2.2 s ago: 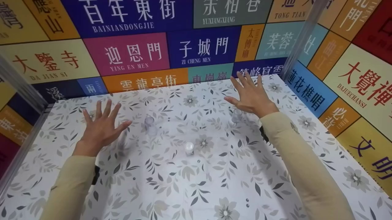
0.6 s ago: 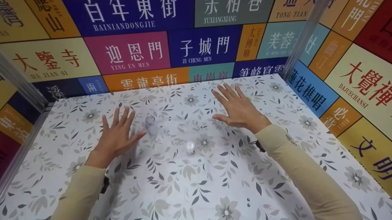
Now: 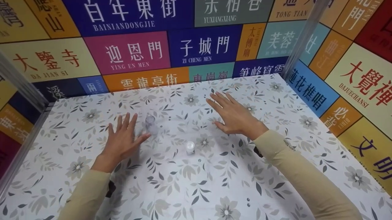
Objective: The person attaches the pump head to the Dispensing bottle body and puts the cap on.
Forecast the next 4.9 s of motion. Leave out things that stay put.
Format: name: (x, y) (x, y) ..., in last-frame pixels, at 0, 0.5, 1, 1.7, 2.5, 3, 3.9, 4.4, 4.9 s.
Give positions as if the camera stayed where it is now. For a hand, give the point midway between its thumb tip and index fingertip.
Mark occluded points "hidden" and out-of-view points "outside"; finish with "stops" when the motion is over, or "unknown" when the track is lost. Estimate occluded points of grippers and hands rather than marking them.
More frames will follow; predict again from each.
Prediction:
white pump head: (190, 147) (190, 147) (190, 147) (190, 147) (190, 147) (190, 147) (190, 144) (189, 142) (188, 139)
left hand: (147, 121) (151, 124) (153, 124) (153, 125) (157, 120) stops
right hand: (214, 109) (212, 117) (209, 128) (200, 137) (193, 141) (192, 143) (192, 144) (191, 142) (190, 139)

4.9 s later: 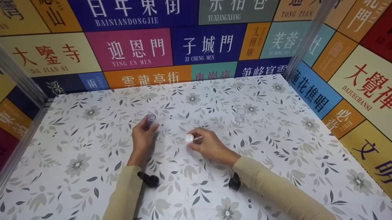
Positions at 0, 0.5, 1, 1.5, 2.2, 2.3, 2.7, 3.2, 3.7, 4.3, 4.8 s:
white pump head: (189, 139) (187, 132) (184, 125) (185, 118) (180, 114) (179, 113) (176, 110) (171, 110) (167, 108) (161, 107) (156, 106)
right hand: (192, 138) (190, 132) (187, 124) (187, 116) (183, 112) (182, 111) (179, 107) (171, 107) (169, 106) (163, 103) (159, 102)

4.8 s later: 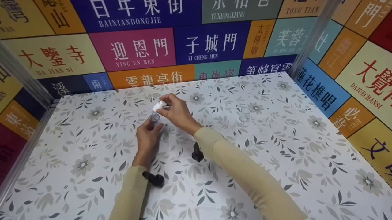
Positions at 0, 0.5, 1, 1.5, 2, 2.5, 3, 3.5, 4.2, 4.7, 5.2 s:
white pump head: (159, 106) (156, 107) (154, 110) stops
right hand: (163, 102) (158, 103) (155, 105) (154, 108) (155, 107) (155, 109) (155, 110) (155, 108) stops

